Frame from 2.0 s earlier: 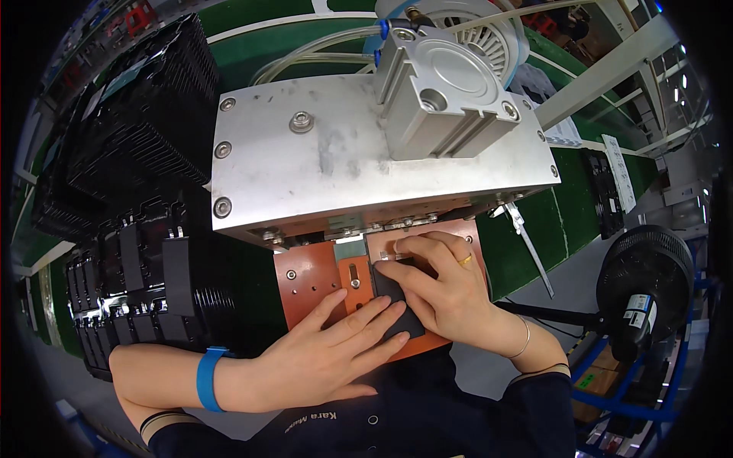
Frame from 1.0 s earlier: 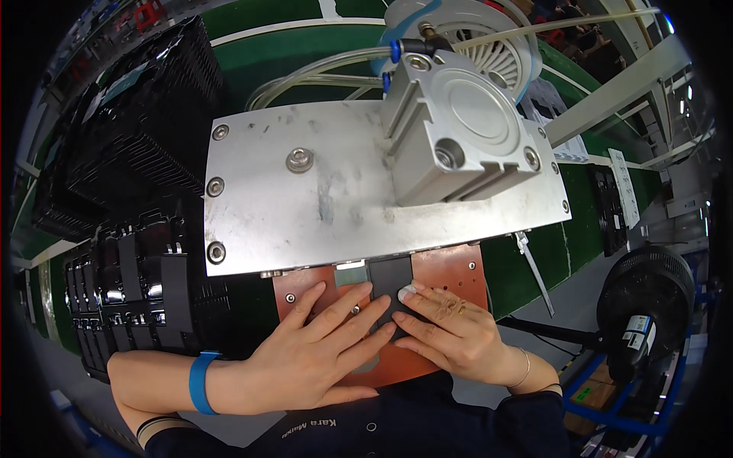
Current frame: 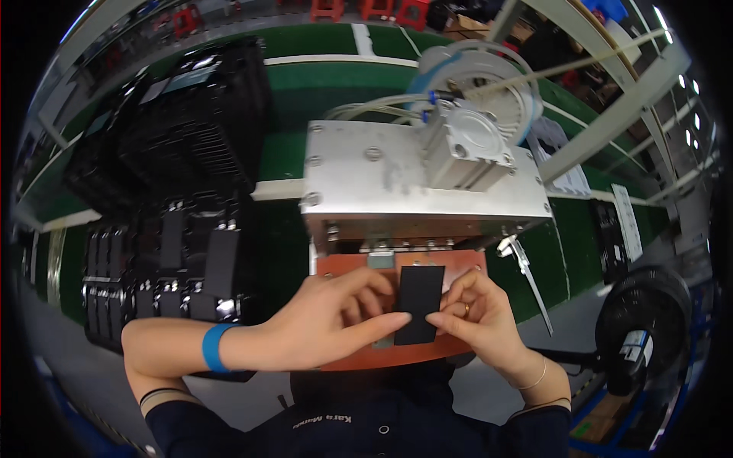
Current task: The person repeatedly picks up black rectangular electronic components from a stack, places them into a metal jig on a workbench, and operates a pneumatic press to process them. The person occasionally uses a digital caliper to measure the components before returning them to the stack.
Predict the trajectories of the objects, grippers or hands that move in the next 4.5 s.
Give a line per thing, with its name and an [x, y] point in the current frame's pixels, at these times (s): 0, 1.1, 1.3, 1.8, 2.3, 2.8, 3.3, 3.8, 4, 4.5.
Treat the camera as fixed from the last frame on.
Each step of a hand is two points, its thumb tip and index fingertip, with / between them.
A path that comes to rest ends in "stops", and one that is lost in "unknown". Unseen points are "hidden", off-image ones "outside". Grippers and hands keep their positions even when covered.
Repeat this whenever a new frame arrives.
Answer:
black rectangular battery cell: [419, 303] [145, 239] stops
black rectangular battery cell: [221, 262] [399, 323] [421, 317] [412, 320] [412, 319] [410, 288] [411, 287] [421, 296] [406, 319] [202, 236]
left hand: [399, 321]/[383, 312] [127, 237]/[121, 214] [231, 288]/[228, 261] [382, 400]/[412, 342] [380, 403]/[410, 341] [385, 381]/[402, 312] [389, 376]/[400, 317] [392, 323]/[375, 310] [398, 331]/[377, 333] [199, 231]/[191, 209]
right hand: [432, 318]/[446, 299] [421, 319]/[391, 308] [446, 325]/[430, 309] [424, 303]/[412, 282] [427, 308]/[417, 283] [415, 332]/[422, 305] [421, 338]/[415, 309] [434, 307]/[447, 287] [425, 334]/[437, 310] [381, 365]/[380, 357]

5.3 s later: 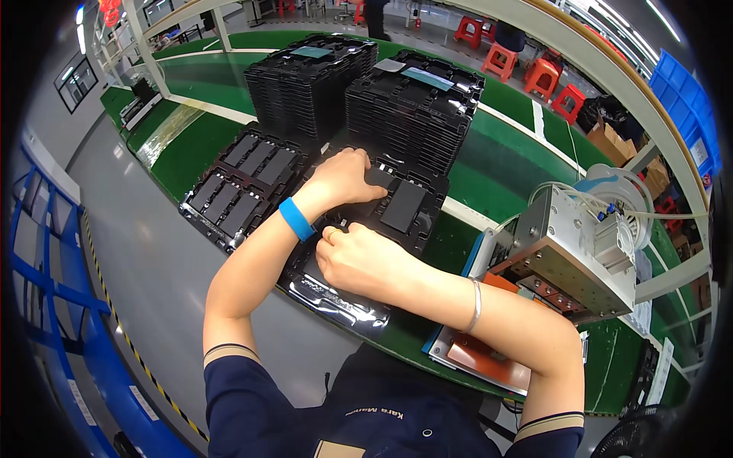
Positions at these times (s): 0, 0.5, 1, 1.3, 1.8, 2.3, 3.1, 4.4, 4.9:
black rectangular battery cell: hidden hidden [542, 346] [521, 345] [523, 347] [522, 345] [524, 328] [508, 331] [375, 189]
black rectangular battery cell: [371, 190] [369, 186] [398, 188] [414, 197] [427, 198] stops
left hand: [380, 194]/[360, 165] [377, 195]/[355, 163] [405, 178]/[382, 184] [415, 188]/[393, 192] [465, 396]/[504, 365] [459, 402]/[502, 371] [481, 380]/[503, 351] [503, 330]/[493, 331] [369, 180]/[362, 160]
right hand: [339, 265]/[341, 257] [338, 264]/[343, 254] [544, 358]/[545, 350] [534, 350]/[534, 337] [525, 336]/[530, 320] [524, 346]/[534, 327] [508, 364]/[523, 346] [504, 345]/[533, 305] [429, 222]/[419, 190]

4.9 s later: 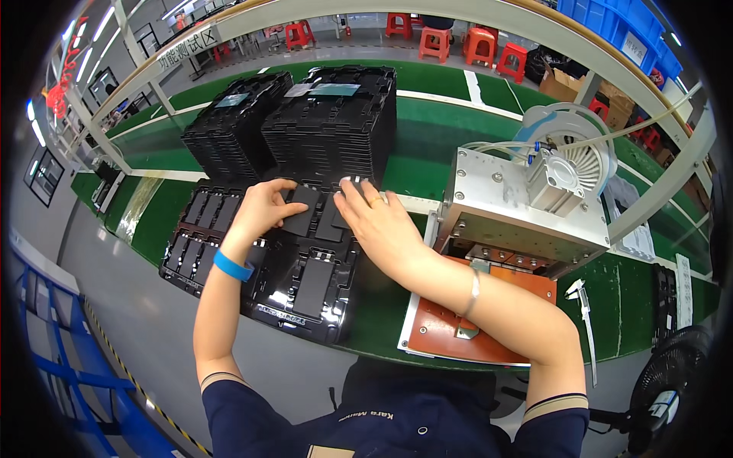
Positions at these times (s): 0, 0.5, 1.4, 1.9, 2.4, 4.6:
black rectangular battery cell: [349, 206] [397, 247] [491, 326] [485, 332] [487, 331] [485, 321]
left hand: [300, 203]/[291, 186] [290, 184]/[280, 178] [448, 392]/[484, 345] [444, 388]/[478, 348] [444, 383]/[476, 351] [451, 381]/[472, 334]
right hand: [364, 224]/[343, 197] [385, 260]/[369, 236] [503, 310]/[499, 293] [524, 320]/[528, 307] [499, 326]/[499, 305] [489, 340]/[495, 320]

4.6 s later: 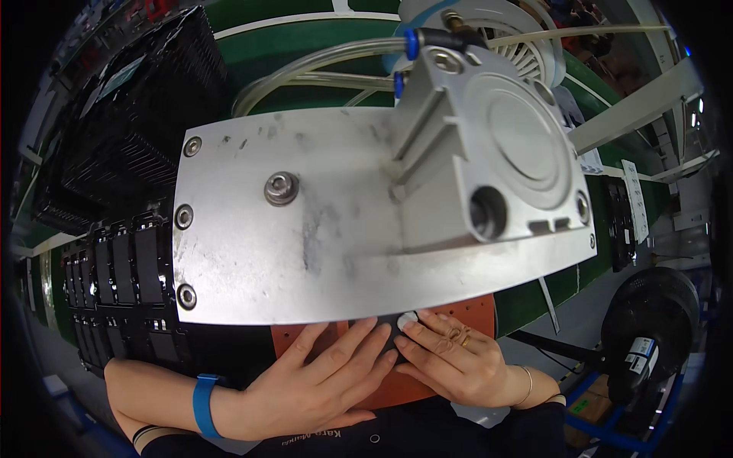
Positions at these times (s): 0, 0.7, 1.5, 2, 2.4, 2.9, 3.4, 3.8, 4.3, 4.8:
black rectangular battery cell: [395, 329] [403, 322] [123, 356] [142, 351] stops
black rectangular battery cell: [164, 346] [164, 346] [164, 346] [164, 346] [164, 346] [178, 363] [327, 410] [400, 342] stops
black rectangular battery cell: [118, 346] [118, 346] [118, 346] [118, 346] [118, 346] [126, 342] [121, 352] [171, 271] [162, 280] [162, 280]
left hand: [372, 418]/[379, 358] [365, 370]/[367, 351] [123, 347]/[124, 348] [131, 336]/[113, 344] [138, 346]/[119, 352] [137, 345]/[121, 351] [121, 342]/[113, 358] [162, 267]/[154, 293] [366, 428]/[394, 378] [364, 428]/[396, 378]
right hand: [405, 360]/[406, 339] [422, 335]/[438, 279] unknown

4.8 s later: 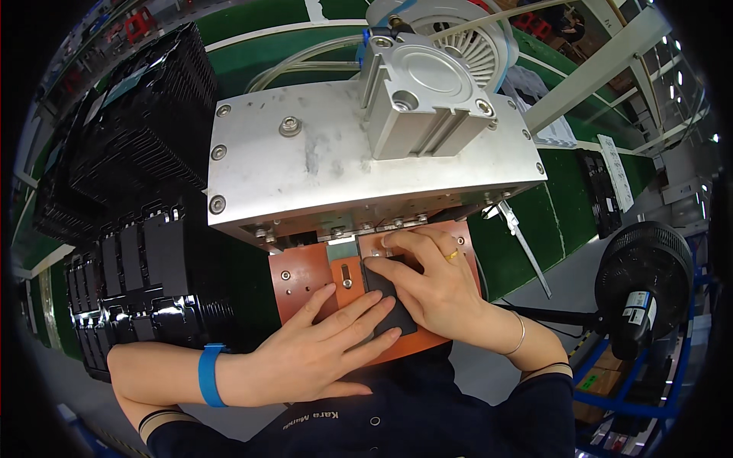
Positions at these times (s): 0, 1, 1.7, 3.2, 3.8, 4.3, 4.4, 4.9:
black rectangular battery cell: [389, 300] [388, 293] [384, 272] [176, 323] [133, 342] [125, 340] stops
black rectangular battery cell: [173, 259] [173, 259] [173, 259] [173, 259] [185, 255] [341, 346] [401, 309] [391, 300]
left hand: [368, 394]/[392, 337] [368, 394]/[389, 332] [372, 378]/[379, 317] [174, 329]/[164, 348] [139, 346]/[126, 326] [112, 373]/[90, 335] [128, 386]/[100, 334] [373, 381]/[386, 316]
right hand: [399, 279]/[378, 257] [403, 343]/[402, 306] [397, 321]/[395, 290] [295, 334]/[254, 283] [199, 251]/[188, 244] [383, 326]/[358, 326] [427, 307]/[407, 306] [402, 272]/[389, 258]

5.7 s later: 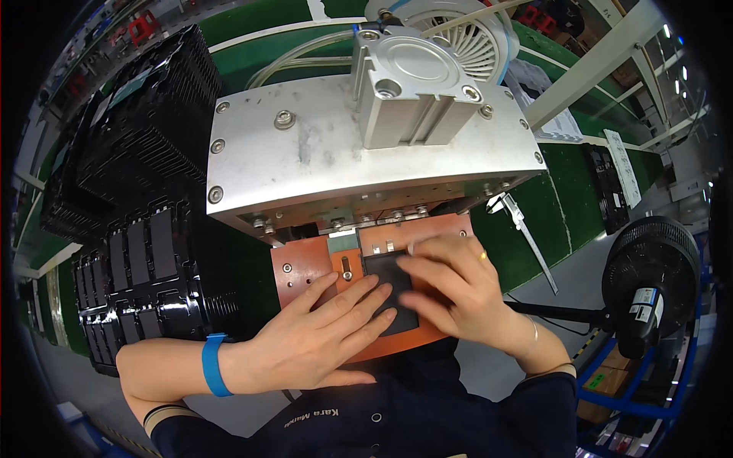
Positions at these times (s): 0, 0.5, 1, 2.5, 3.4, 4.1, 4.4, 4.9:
black rectangular battery cell: [391, 294] [385, 264] [387, 266] [403, 366] [349, 291] [345, 295] stops
silver digital caliper: [520, 226] [520, 226] [520, 226] [520, 226] [543, 236] [483, 282] [478, 279] [477, 272]
left hand: [373, 381]/[386, 314] [373, 366]/[383, 292] [377, 365]/[382, 297] [377, 321]/[397, 345] [352, 286]/[363, 277] [348, 289]/[362, 277] [346, 290]/[355, 275] [347, 290]/[355, 274]
right hand: [407, 298]/[403, 266] [400, 313]/[401, 278] [401, 315]/[403, 282] [425, 370]/[416, 380] [535, 253]/[547, 224] [461, 298]/[487, 260] [459, 296]/[482, 258] [457, 291]/[478, 249]

